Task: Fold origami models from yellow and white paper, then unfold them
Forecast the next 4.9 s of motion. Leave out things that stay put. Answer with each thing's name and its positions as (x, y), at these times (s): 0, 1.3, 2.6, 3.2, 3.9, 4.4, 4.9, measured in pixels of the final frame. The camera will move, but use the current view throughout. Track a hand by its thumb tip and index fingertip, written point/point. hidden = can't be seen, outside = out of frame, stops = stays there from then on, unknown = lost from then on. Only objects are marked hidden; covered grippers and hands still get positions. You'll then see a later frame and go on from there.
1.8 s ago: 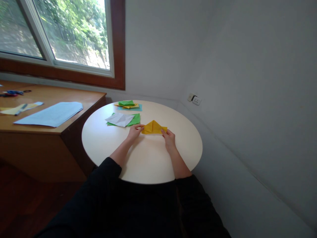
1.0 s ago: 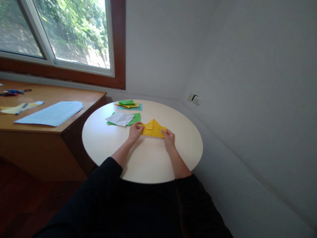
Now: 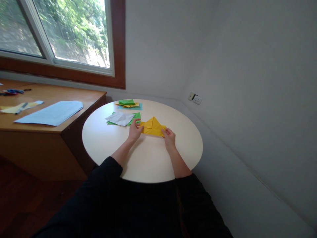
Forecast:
left hand: (144, 126)/(141, 120) (144, 127)/(141, 120) (145, 127)/(143, 126) (144, 127)/(144, 126) (145, 126)/(147, 127) (148, 126)/(149, 127) (150, 133)/(150, 126)

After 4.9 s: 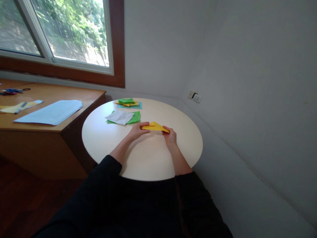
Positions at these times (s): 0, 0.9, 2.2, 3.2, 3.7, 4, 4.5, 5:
left hand: (150, 131)/(150, 124) (143, 124)/(145, 125) (144, 125)/(141, 125) (147, 127)/(145, 123) (145, 127)/(146, 125) (144, 127)/(146, 127) (149, 129)/(148, 133) (151, 131)/(152, 135)

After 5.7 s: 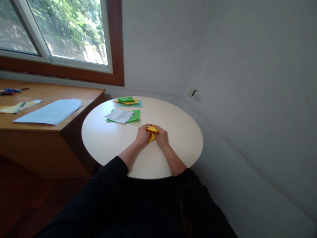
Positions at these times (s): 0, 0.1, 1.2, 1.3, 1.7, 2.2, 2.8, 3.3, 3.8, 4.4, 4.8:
left hand: (151, 131)/(154, 127) (152, 131)/(154, 128) (150, 131)/(151, 122) (151, 128)/(153, 125) (154, 130)/(153, 126) (148, 126)/(147, 123) (153, 129)/(152, 124) (154, 131)/(153, 130) (151, 126)/(149, 127) (151, 127)/(149, 128) (154, 129)/(151, 129)
right hand: (155, 132)/(152, 126) (155, 131)/(151, 126) (157, 131)/(155, 124) (157, 131)/(155, 124) (155, 132)/(152, 125) (156, 129)/(156, 123) (153, 131)/(156, 125) (156, 127)/(158, 125) (158, 126)/(158, 126) (158, 126)/(156, 128) (160, 125)/(160, 129)

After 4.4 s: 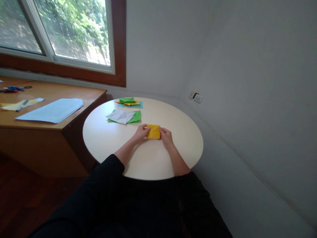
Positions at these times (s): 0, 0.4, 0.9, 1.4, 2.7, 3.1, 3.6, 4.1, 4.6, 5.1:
yellow origami paper: (154, 132) (156, 133) (160, 132) (155, 124) (156, 129) (155, 129) (154, 130) (152, 130) (154, 129) (155, 129)
left hand: (151, 128)/(150, 129) (155, 131)/(152, 130) (157, 137)/(155, 138) (153, 130)/(151, 128) (151, 127)/(150, 128) (150, 126)/(149, 128) (148, 128)/(147, 127) (146, 127)/(148, 127) (150, 131)/(152, 125) (152, 129)/(152, 125)
right hand: (158, 127)/(157, 130) (161, 127)/(161, 131) (166, 126)/(166, 131) (160, 129)/(162, 124) (161, 127)/(162, 128) (161, 127)/(162, 128) (159, 129)/(159, 127) (155, 132)/(157, 127) (155, 133)/(157, 126) (156, 130)/(157, 128)

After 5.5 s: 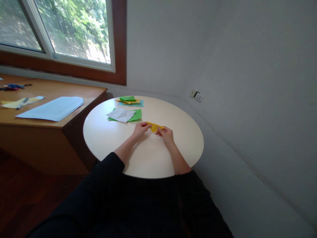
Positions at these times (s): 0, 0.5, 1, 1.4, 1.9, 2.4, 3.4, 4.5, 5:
left hand: (152, 125)/(152, 126) (150, 123)/(150, 128) (151, 123)/(150, 128) (156, 130)/(156, 129) (153, 129)/(154, 128) (154, 131)/(154, 128) (156, 129)/(153, 127) (154, 128)/(155, 125) (153, 128)/(154, 126)

